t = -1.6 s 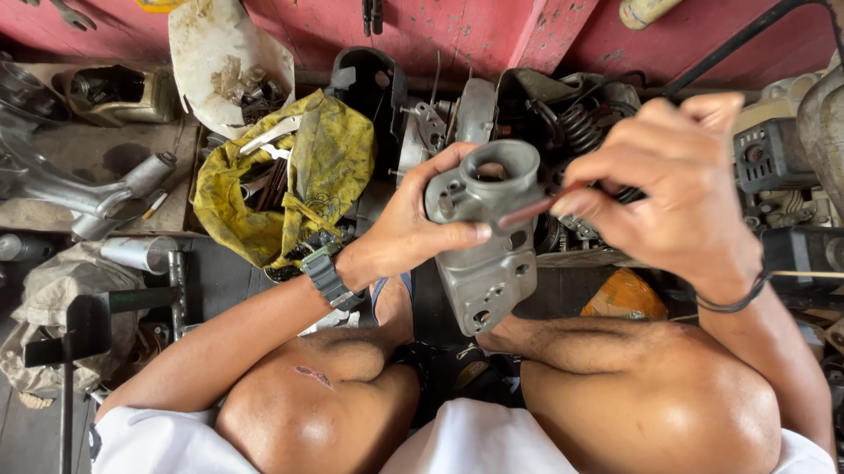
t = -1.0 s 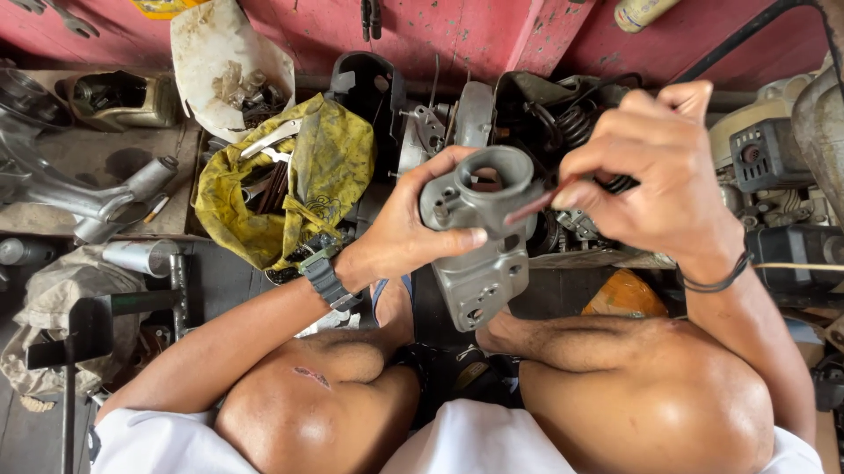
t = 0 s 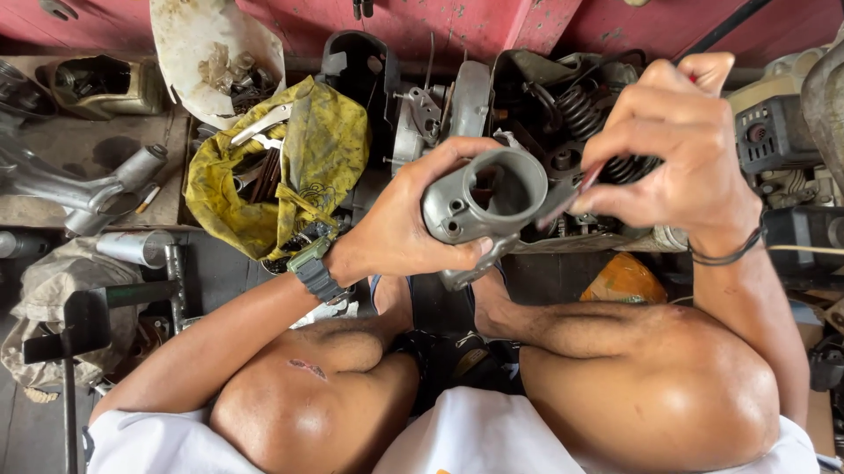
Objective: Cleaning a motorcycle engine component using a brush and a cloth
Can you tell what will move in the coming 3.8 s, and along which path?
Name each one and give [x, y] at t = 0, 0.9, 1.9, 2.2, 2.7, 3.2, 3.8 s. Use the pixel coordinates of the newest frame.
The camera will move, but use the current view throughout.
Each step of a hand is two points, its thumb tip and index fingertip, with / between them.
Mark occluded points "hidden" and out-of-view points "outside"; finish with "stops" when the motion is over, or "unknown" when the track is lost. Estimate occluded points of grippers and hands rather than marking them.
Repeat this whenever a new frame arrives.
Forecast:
gray cast metal engine housing: [483, 211] [479, 198] [479, 207] [476, 222] [498, 176] [484, 192] [473, 210]
red-handled wire brush: [596, 169] [576, 186] [590, 109] [559, 131] [584, 86] [571, 125] [549, 155]
left hand: [481, 250]/[503, 153] [482, 243]/[496, 142] [477, 229]/[487, 107] [474, 220]/[488, 106] [490, 190]/[478, 104] [510, 210]/[502, 144] [500, 219]/[514, 158]
right hand: [557, 210]/[593, 176] [533, 213]/[581, 188] [595, 171]/[551, 125] [526, 189]/[493, 152] [529, 140]/[534, 126] [558, 131]/[568, 144] [550, 166]/[568, 142]

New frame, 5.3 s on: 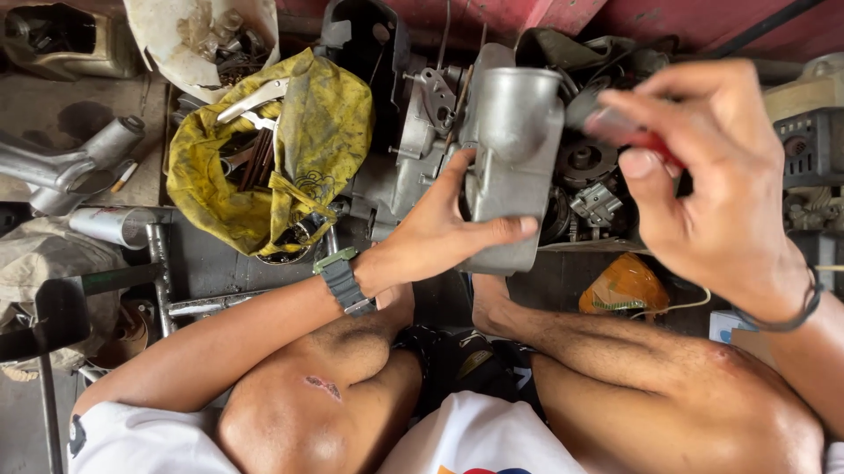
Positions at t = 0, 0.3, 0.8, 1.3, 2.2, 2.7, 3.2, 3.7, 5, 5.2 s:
gray cast metal engine housing: [512, 169] [495, 141] [499, 142] [507, 150] [504, 145] [491, 134] [510, 142] [504, 146] [523, 152] [509, 146]
red-handled wire brush: [646, 140] [582, 162] [563, 163] [557, 176] [547, 178] [561, 175] [555, 171] [571, 165] stops
left hand: [521, 230]/[502, 160] [514, 203]/[473, 125] [516, 209]/[481, 136] [526, 219]/[489, 135] [526, 213]/[473, 118] [519, 206]/[458, 103] [530, 213]/[478, 113] [522, 214]/[477, 128] [533, 226]/[488, 129] [523, 215]/[481, 124]
right hand: [622, 139]/[608, 98] [588, 167]/[592, 141] [577, 170]/[583, 167] [574, 179]/[577, 176] [561, 183]/[568, 181] [573, 183]/[585, 181] [571, 178]/[580, 178] [589, 169]/[598, 172] [596, 186]/[598, 183] [596, 187]/[601, 183]

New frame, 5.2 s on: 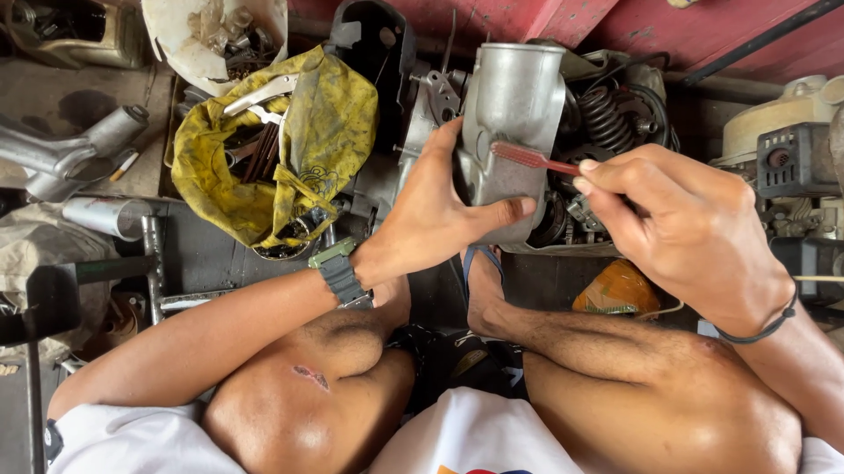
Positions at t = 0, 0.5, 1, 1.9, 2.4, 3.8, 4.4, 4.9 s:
gray cast metal engine housing: [510, 142] [516, 145] [514, 136] [498, 129] [515, 136] [518, 135] [515, 133] [509, 133]
red-handled wire brush: [571, 169] [550, 165] [552, 169] [559, 169] [558, 169] [554, 166] [570, 164] [585, 156]
left hand: [523, 210]/[484, 120] [527, 218]/[479, 119] [524, 210]/[479, 105] [515, 205]/[463, 98] [522, 214]/[476, 104] [528, 215]/[485, 105] [530, 210]/[485, 107] [524, 210]/[477, 103]
right hand: [595, 184]/[600, 180] [571, 178]/[574, 174] [574, 182]/[575, 173] [576, 176]/[583, 173] [574, 179]/[582, 177] [575, 174]/[585, 173] [589, 168]/[601, 170] [600, 160]/[613, 161]

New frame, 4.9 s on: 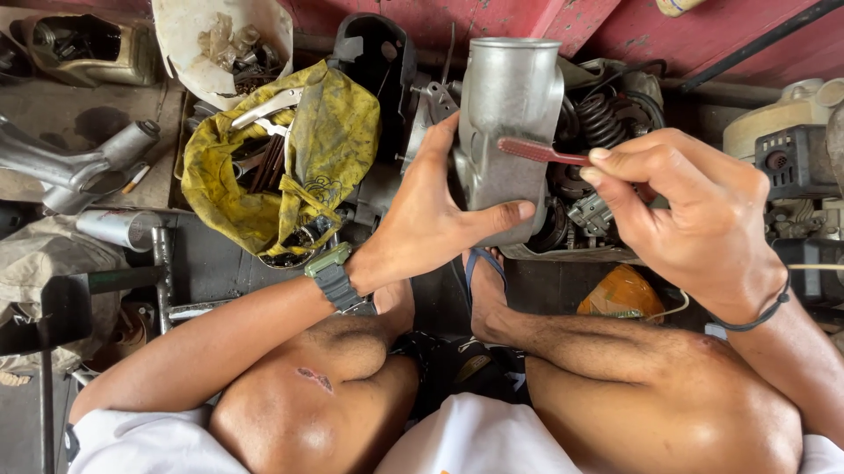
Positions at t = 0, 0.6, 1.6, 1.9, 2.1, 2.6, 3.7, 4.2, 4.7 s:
gray cast metal engine housing: [506, 140] [510, 143] [514, 152] [515, 177] [515, 179] [524, 213] [518, 230] [513, 235] [509, 236]
red-handled wire brush: [580, 161] [556, 170] [577, 188] [602, 194] [627, 177] [629, 206] [646, 206] [631, 204] [600, 214]
left hand: [522, 214]/[476, 111] [525, 216]/[485, 115] [520, 227]/[482, 123] [505, 256]/[476, 153] [502, 256]/[477, 148] [503, 284]/[506, 178] [497, 297]/[504, 199] [493, 300]/[499, 206] [488, 299]/[486, 209]
right hand: [595, 164]/[607, 165] [571, 179]/[587, 179] [596, 201]/[602, 191] [624, 201]/[636, 201] [649, 172]/[661, 181] [581, 220]/[631, 206] [603, 228]/[662, 204] [590, 232]/[643, 196] [561, 237]/[616, 207]

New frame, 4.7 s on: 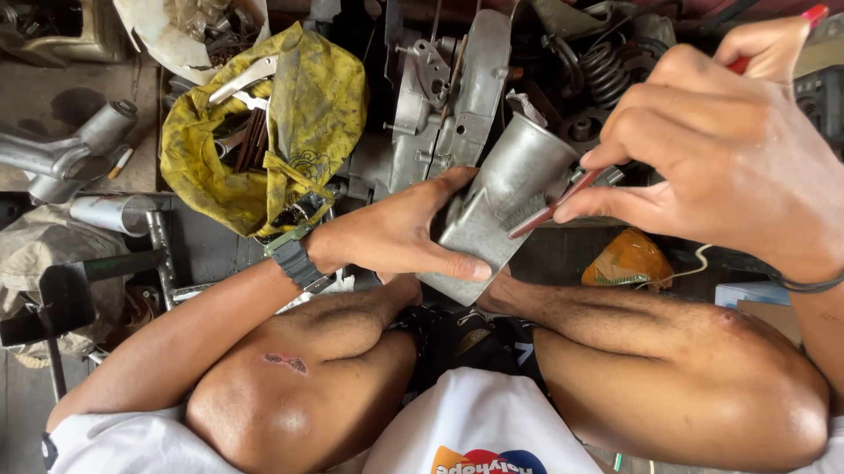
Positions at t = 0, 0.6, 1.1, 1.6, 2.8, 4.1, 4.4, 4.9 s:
gray cast metal engine housing: [498, 207] [502, 211] [495, 219] [494, 213] [501, 214] [493, 196] [493, 185] [490, 184]
red-handled wire brush: [593, 175] [590, 181] [624, 157] [596, 187] [635, 166] [615, 171] [612, 161] [579, 164]
left hand: [476, 275]/[476, 180] [478, 282]/[487, 190] [475, 287]/[485, 200] [472, 285]/[476, 184] [475, 288]/[486, 185] [475, 275]/[489, 167] [480, 261]/[482, 161] [484, 259]/[487, 161]
right hand: [552, 203]/[611, 166] [546, 204]/[604, 174] [580, 184]/[646, 146] [555, 213]/[612, 184] [601, 200]/[645, 162] [560, 197]/[631, 160] [561, 172]/[640, 154] [531, 194]/[586, 157]

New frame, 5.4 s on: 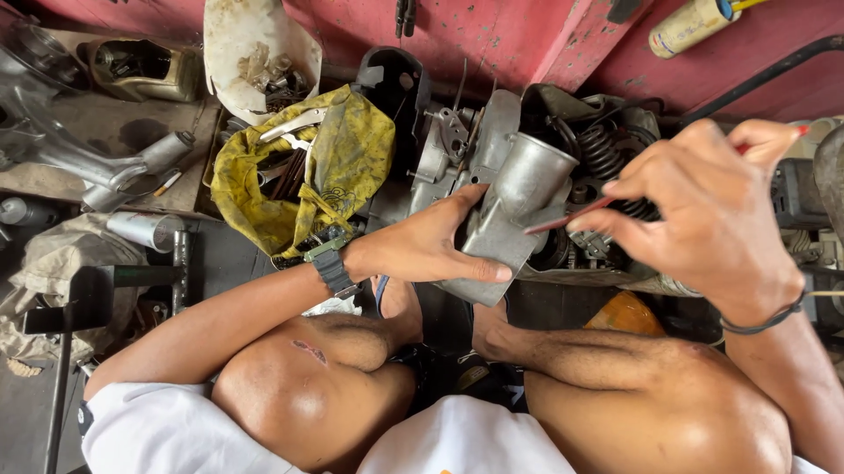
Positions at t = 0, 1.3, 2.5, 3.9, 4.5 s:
red-handled wire brush: [607, 200] [609, 194] [618, 185] [601, 200] [598, 203]
right hand: [569, 213]/[622, 199] [565, 217]/[617, 194] [579, 203]/[628, 183] [564, 215]/[620, 201] [559, 221]/[616, 203]

